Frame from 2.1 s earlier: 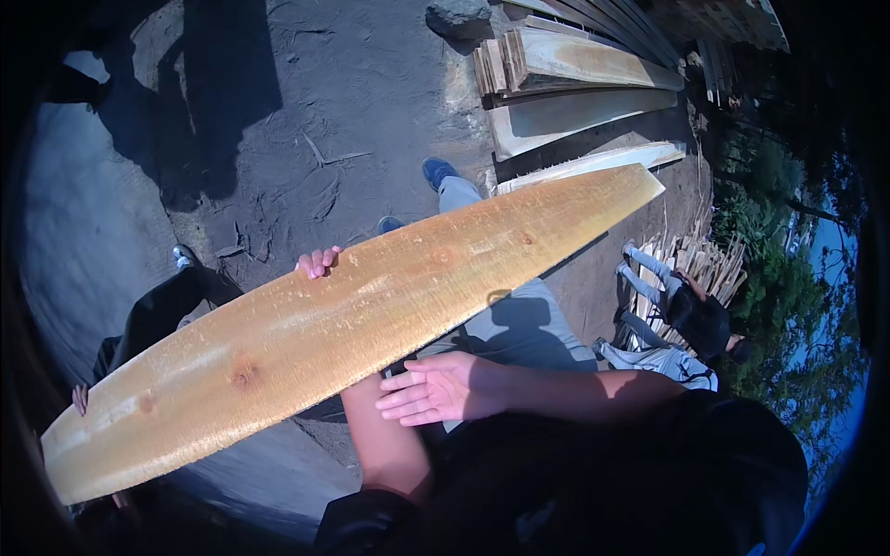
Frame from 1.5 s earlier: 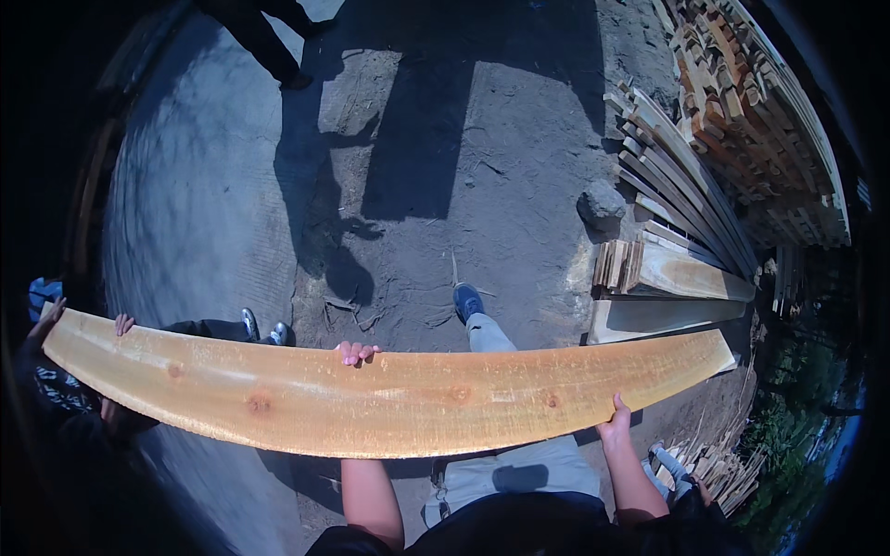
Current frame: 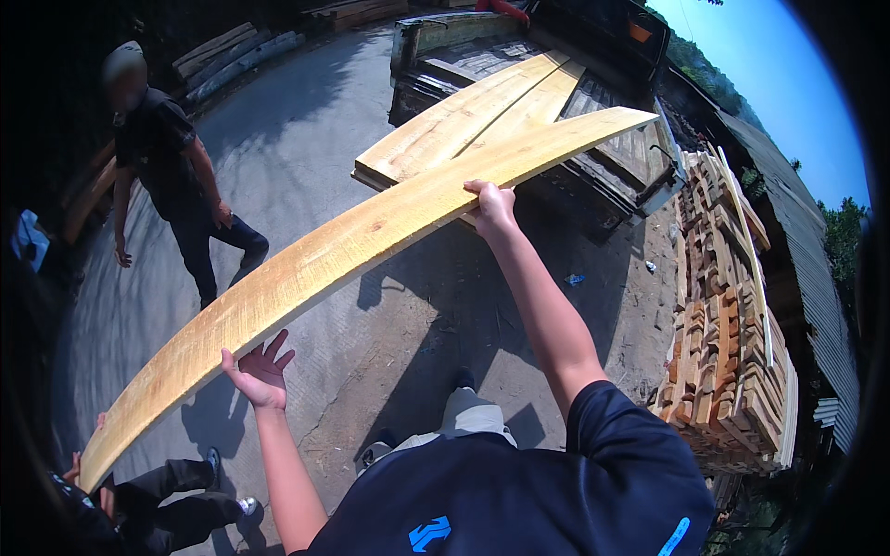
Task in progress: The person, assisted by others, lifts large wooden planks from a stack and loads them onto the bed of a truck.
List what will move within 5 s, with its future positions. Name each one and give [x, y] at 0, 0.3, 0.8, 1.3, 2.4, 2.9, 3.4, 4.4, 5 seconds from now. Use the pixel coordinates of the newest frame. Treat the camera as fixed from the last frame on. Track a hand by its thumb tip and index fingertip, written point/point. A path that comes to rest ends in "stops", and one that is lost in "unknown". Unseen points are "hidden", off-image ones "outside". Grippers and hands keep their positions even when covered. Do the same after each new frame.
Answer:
long knotty wooden plank: [348, 239] [357, 233] [394, 209] [426, 222] [465, 196] [492, 182] [493, 194] [513, 163] [534, 151]
left hand: [223, 347]/[255, 322] [308, 271]/[312, 270] [431, 217]/[443, 233] [467, 272]/[483, 286] [515, 191]/[521, 200] [539, 195]/[545, 203] [532, 198]/[530, 208] [520, 204]/[508, 213] [536, 195]/[531, 200]
right hand: [469, 179]/[475, 176] [491, 151]/[489, 151] [520, 129]/[517, 133] [542, 122]/[541, 127] [555, 120]/[557, 130] [568, 111]/[569, 119] [568, 114]/[567, 123] [571, 104]/[574, 114] [575, 104]/[576, 114]

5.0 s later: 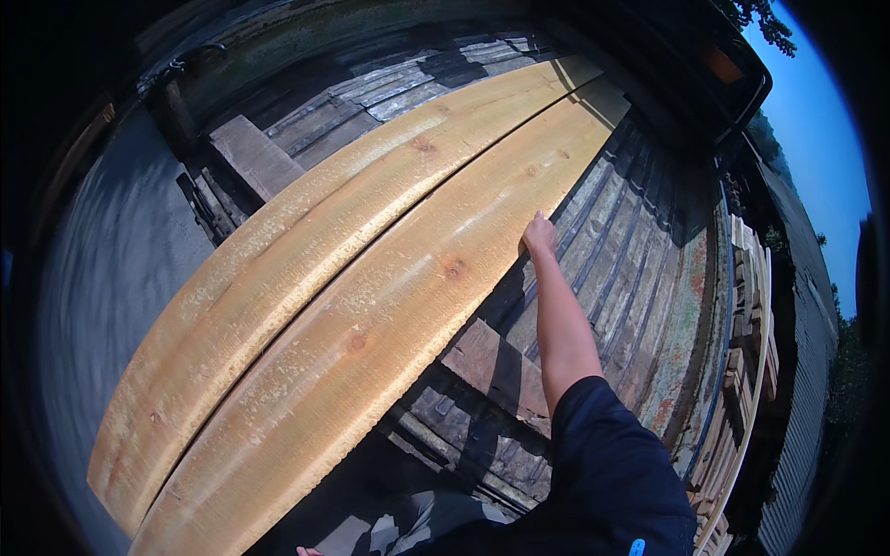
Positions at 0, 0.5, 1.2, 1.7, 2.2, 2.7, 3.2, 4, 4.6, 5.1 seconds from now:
long knotty wooden plank: [466, 250] [494, 213] [431, 255] hidden hidden hidden hidden hidden hidden hidden
left hand: [305, 514]/[302, 510] [337, 497]/[339, 496] [308, 526]/[319, 526] outside outside outside outside unknown
right hand: [542, 212]/[539, 232] [502, 227]/[527, 237] [520, 192]/[537, 204] [213, 538]/[207, 535] outside outside [147, 509]/[152, 504] [90, 492]/[90, 490] unknown

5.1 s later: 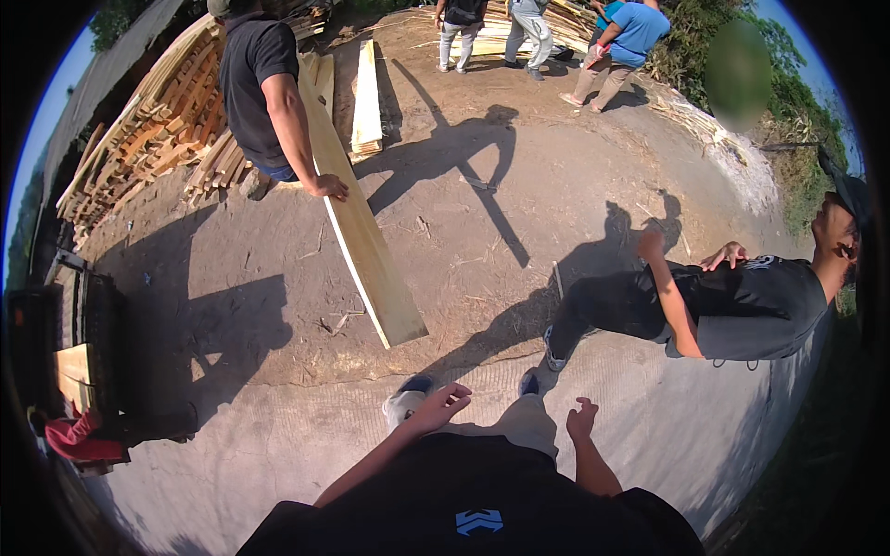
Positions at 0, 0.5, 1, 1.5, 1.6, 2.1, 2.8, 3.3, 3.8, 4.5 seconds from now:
left hand: [469, 399]/[469, 394] [572, 407]/[567, 407] [583, 408]/[580, 410] [558, 347]/[562, 355] [551, 326]/[555, 334] [539, 210]/[533, 214] [438, 187]/[437, 190] [427, 124]/[422, 129] [400, 97]/[400, 103] [372, 96]/[368, 102]
right hand: [573, 409]/[579, 398] [630, 334]/[627, 329] [665, 343]/[664, 342] [633, 269]/[638, 269] [618, 249]/[624, 254] [573, 198]/[571, 195] [509, 116]/[507, 117] [543, 129]/[542, 130] [510, 100]/[509, 103] [459, 64]/[458, 67]

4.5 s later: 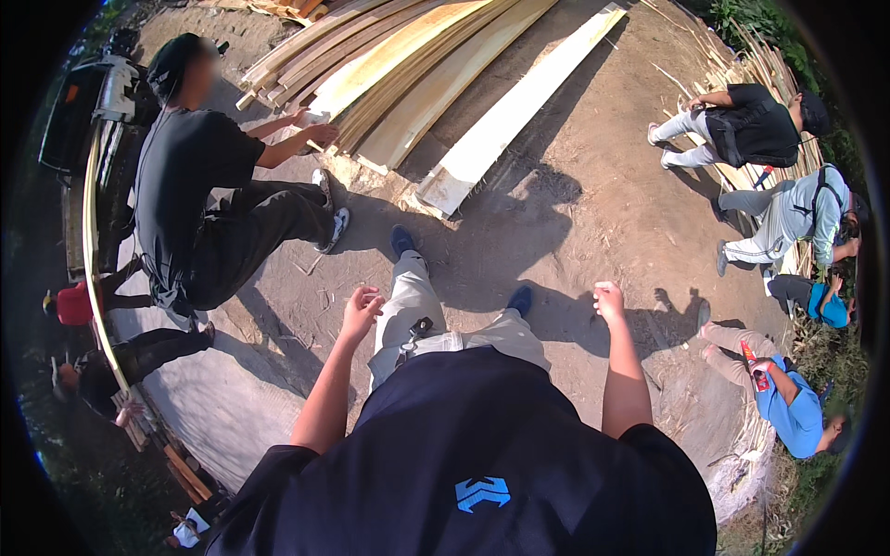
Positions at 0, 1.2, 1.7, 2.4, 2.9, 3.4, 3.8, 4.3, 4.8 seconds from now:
long bark-edged wooden plank: [387, 56] [387, 56] [360, 82] [375, 76] [350, 60] [269, 103] [255, 146] [268, 200] [261, 272]
left hand: [381, 297]/[377, 292] [362, 201]/[364, 201] [354, 197]/[356, 198] [338, 152]/[337, 156] [367, 168]/[362, 162] [284, 132]/[292, 137] [247, 207]/[256, 207] [224, 258]/[228, 260] [254, 247]/[264, 256]
right hand: [597, 289]/[595, 286] [433, 146]/[436, 151] [355, 92]/[364, 97] [372, 93]/[374, 98] [321, 119]/[327, 127] [220, 201]/[230, 215] [207, 222]/[222, 236] [372, 107]/[372, 112] [336, 187]/[340, 191]

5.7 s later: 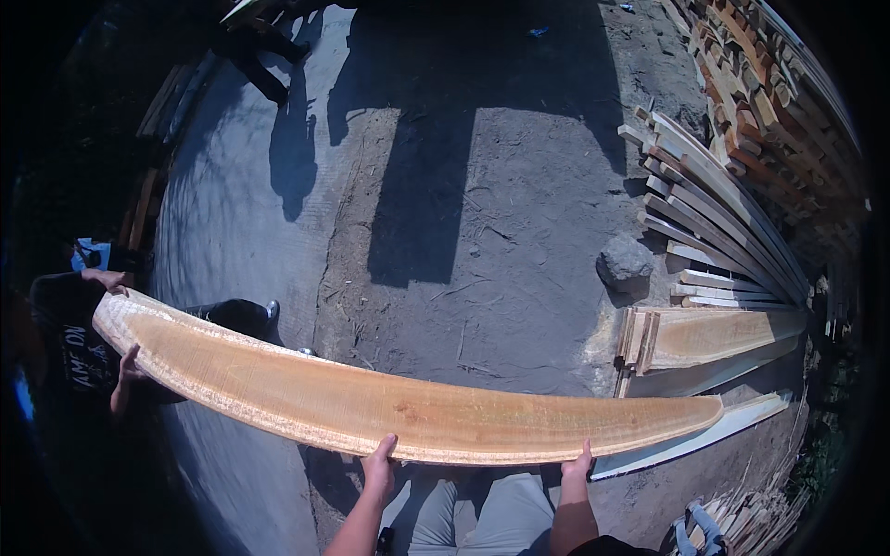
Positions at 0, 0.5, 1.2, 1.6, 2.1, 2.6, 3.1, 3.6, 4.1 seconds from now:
long bark-edged wooden plank: [424, 420] [431, 429] [330, 434] [345, 442] [292, 391] [214, 195] [191, 106] [175, 46] [194, 40]
left hand: [388, 433]/[383, 429] [294, 440]/[317, 426] [315, 417]/[326, 410] [293, 405]/[297, 405] [241, 346]/[246, 339] [197, 207]/[207, 194] [191, 109]/[210, 91] [223, 224]/[231, 226] [216, 109]/[217, 118]
right hand: [588, 434]/[581, 431] [507, 448]/[510, 456] [300, 433]/[313, 432] [489, 447]/[490, 455] [450, 429]/[461, 427] [324, 113]/[370, 107] [254, 19]/[278, 13] outside outside

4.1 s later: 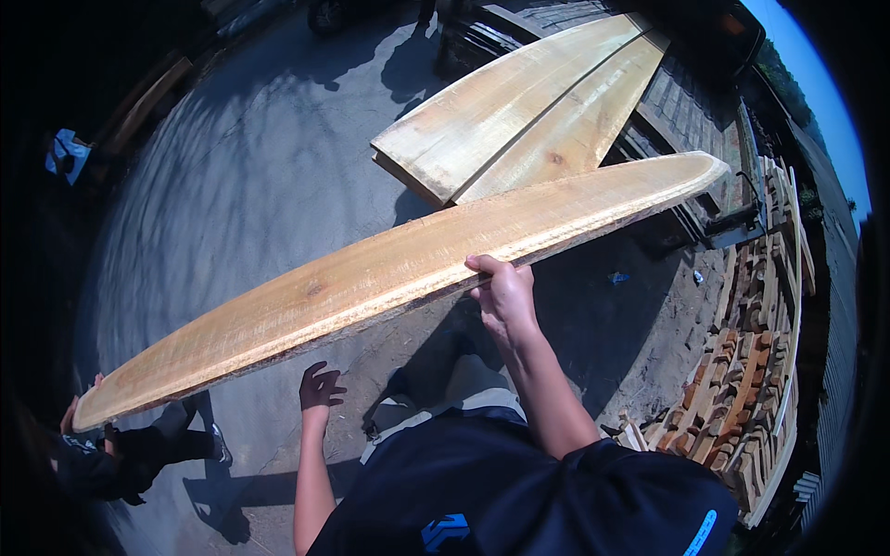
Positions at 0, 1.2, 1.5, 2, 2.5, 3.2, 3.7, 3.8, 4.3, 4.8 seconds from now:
long bark-edged wooden plank: [341, 285] [519, 174] [593, 132] [607, 115] [596, 120] [645, 65] [643, 62] [643, 61] [648, 58] [653, 50]
left hand: [334, 376]/[324, 364] [411, 411]/[394, 380] [441, 336]/[432, 345] [515, 306]/[529, 312] [566, 209]/[579, 224] [564, 211]/[569, 220] [605, 155]/[585, 127] [604, 158]/[583, 129] [617, 135]/[605, 113] [632, 114]/[626, 97]
right hand: [473, 259]/[480, 253] [617, 116]/[614, 119] [621, 106]/[620, 113] [631, 116]/[633, 135] [626, 108]/[622, 121] [617, 94]/[613, 82] [618, 97]/[608, 81] [627, 108]/[613, 90] [640, 100]/[626, 89] [644, 84]/[638, 77]

